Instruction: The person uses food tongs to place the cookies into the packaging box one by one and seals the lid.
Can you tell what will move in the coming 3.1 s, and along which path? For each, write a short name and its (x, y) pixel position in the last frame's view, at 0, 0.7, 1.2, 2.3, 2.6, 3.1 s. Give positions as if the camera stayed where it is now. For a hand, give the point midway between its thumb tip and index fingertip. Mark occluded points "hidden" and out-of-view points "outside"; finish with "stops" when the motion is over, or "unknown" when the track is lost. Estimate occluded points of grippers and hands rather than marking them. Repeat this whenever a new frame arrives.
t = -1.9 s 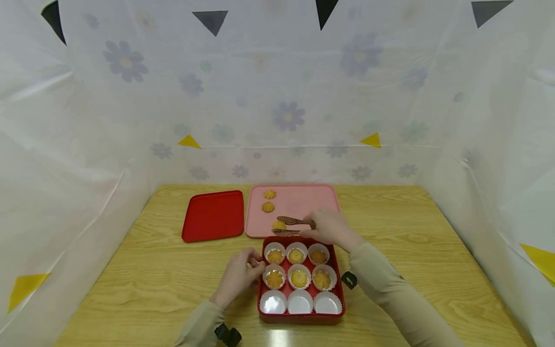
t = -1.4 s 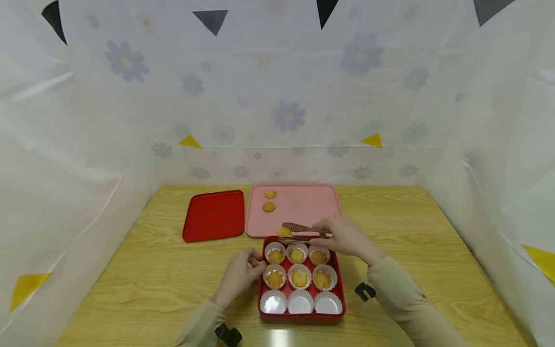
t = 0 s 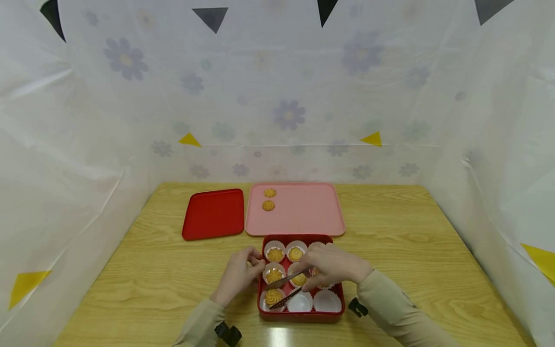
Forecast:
metal food tongs: (290, 285) (289, 285) (290, 283) (298, 240) (296, 217) (294, 205)
right hand: (298, 284) (298, 283) (298, 282) (307, 244) (302, 226) (299, 214)

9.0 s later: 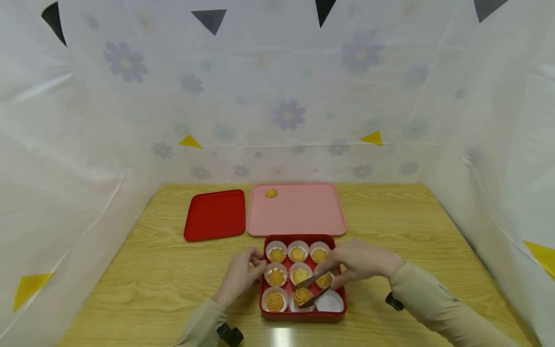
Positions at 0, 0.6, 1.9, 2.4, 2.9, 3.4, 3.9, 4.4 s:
metal food tongs: (316, 286) (317, 288) (317, 288) (318, 287) (319, 281) (319, 270) (316, 249) (315, 236)
right hand: (326, 282) (326, 286) (327, 287) (327, 287) (326, 282) (326, 273) (322, 254) (320, 242)

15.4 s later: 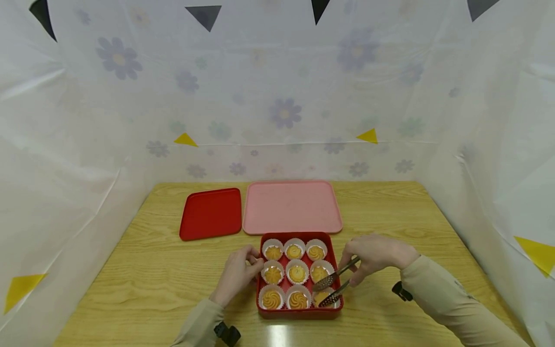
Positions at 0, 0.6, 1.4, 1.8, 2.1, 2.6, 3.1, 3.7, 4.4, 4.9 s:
right hand: (348, 282) (350, 283) (347, 278) (346, 271) (349, 275) (353, 275) (356, 277) stops

